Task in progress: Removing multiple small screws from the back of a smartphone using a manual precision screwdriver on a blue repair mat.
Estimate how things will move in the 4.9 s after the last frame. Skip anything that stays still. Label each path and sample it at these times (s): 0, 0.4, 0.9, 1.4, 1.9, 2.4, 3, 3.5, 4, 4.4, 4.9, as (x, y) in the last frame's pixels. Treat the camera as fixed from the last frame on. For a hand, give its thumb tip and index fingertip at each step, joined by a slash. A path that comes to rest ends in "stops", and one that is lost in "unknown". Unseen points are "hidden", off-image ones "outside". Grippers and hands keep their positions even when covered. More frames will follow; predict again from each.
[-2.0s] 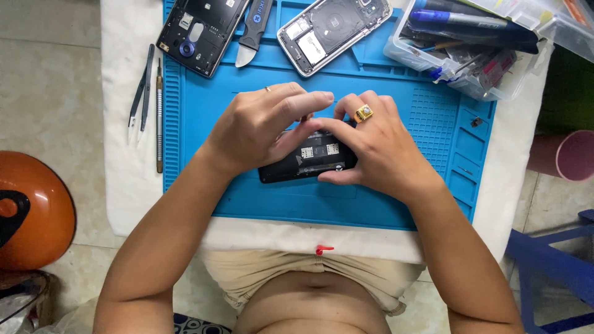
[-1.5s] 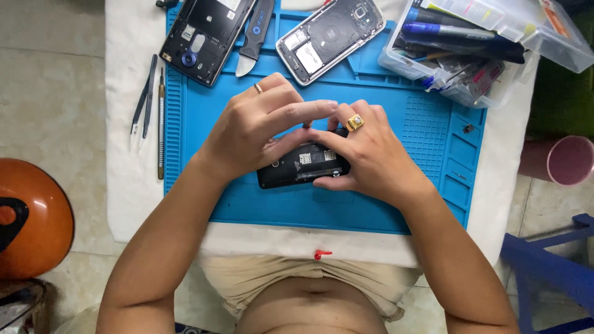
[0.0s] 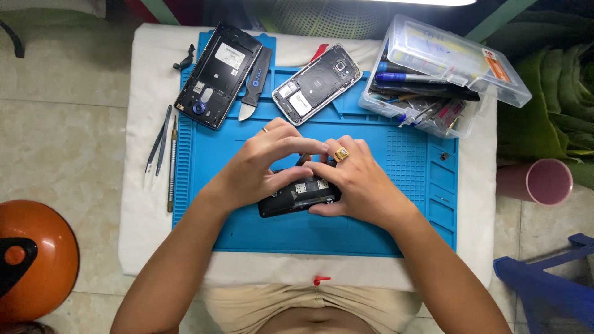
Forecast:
black smartphone with back cover removed: (300, 192) (300, 192) (299, 192) (300, 190) (297, 189) (311, 187) stops
brass precision screwdriver: (305, 158) (304, 156) (301, 157) (300, 156) (265, 120) (260, 113) (275, 130) (286, 136) (292, 140) (297, 148) (293, 149)
left hand: (312, 171)/(323, 150) (307, 161)/(324, 148) (306, 164)/(322, 144) (304, 160)/(317, 148) (275, 125)/(261, 93) (269, 118)/(263, 90) (284, 135)/(265, 103) (294, 141)/(278, 112) (297, 143)/(285, 113) (303, 151)/(297, 126) (299, 153)/(303, 134)
right hand: (310, 210)/(306, 168) (309, 209)/(309, 170) (307, 210)/(306, 170) (309, 208)/(297, 164) (309, 211)/(293, 170) (322, 211)/(305, 164) (304, 174)/(306, 158) (309, 164)/(318, 166) (315, 162)/(318, 165) (316, 162)/(319, 164) (306, 176)/(305, 163)

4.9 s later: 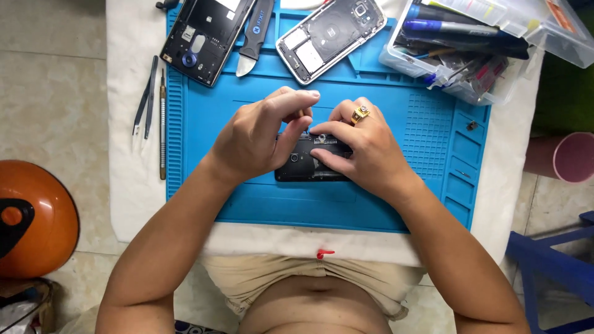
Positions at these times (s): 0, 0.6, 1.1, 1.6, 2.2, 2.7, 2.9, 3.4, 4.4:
brass precision screwdriver: (302, 113) (307, 117) (317, 125) (327, 134) (327, 133) (326, 133) (323, 129) (284, 84) (253, 63)
left hand: (309, 118)/(315, 95) (314, 121)/(323, 100) (330, 136)/(347, 133) (333, 134)/(352, 122) (327, 132)/(352, 124) (328, 130)/(346, 121) (326, 130)/(350, 113) (293, 97)/(279, 39) (264, 66)/(246, 19)
right hand: (314, 145)/(314, 130) (312, 148)/(315, 134) (314, 147)/(330, 139) (312, 146)/(328, 137) (313, 146)/(329, 139) (313, 147)/(326, 137) (314, 147)/(327, 136) (313, 147)/(315, 134) (313, 150)/(313, 132)

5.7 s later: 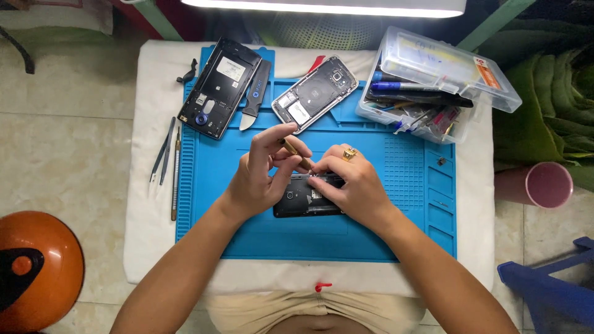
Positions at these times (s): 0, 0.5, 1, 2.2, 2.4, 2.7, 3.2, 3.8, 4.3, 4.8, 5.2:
brass precision screwdriver: (295, 153) (294, 153) (298, 157) (272, 142) (271, 144) (279, 150) (279, 151) (281, 159) stops
left hand: (298, 158)/(294, 124) (296, 158)/(292, 124) (302, 164)/(300, 133) (272, 140)/(260, 113) (274, 141)/(263, 114) (283, 146)/(280, 123) (281, 151)/(283, 133) (291, 159)/(296, 144) (294, 166)/(310, 146) stops
right hand: (310, 176)/(314, 173) (310, 174)/(314, 174) (311, 174)/(316, 175) (305, 213)/(303, 170) (307, 209)/(306, 166) stops

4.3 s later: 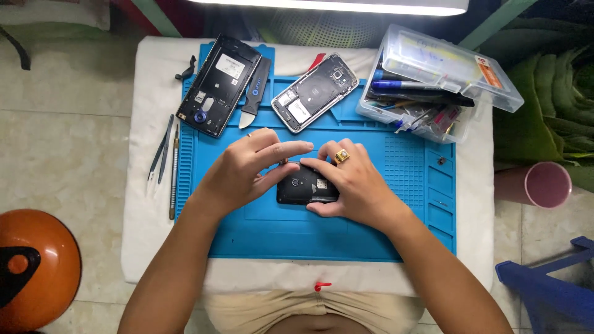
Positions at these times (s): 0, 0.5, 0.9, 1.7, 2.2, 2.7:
brass precision screwdriver: (283, 161) (283, 161) (283, 158) (286, 161) (256, 128) (244, 122)
left hand: (294, 164)/(310, 143) (294, 164)/(309, 143) (292, 165)/(307, 143) (291, 166)/(312, 141) (266, 128)/(255, 89) (250, 117)/(242, 89)
right hand: (308, 205)/(303, 162) (307, 205)/(303, 162) (308, 205)/(303, 162) (306, 205)/(291, 177) (306, 203)/(286, 173) (305, 195)/(296, 163)

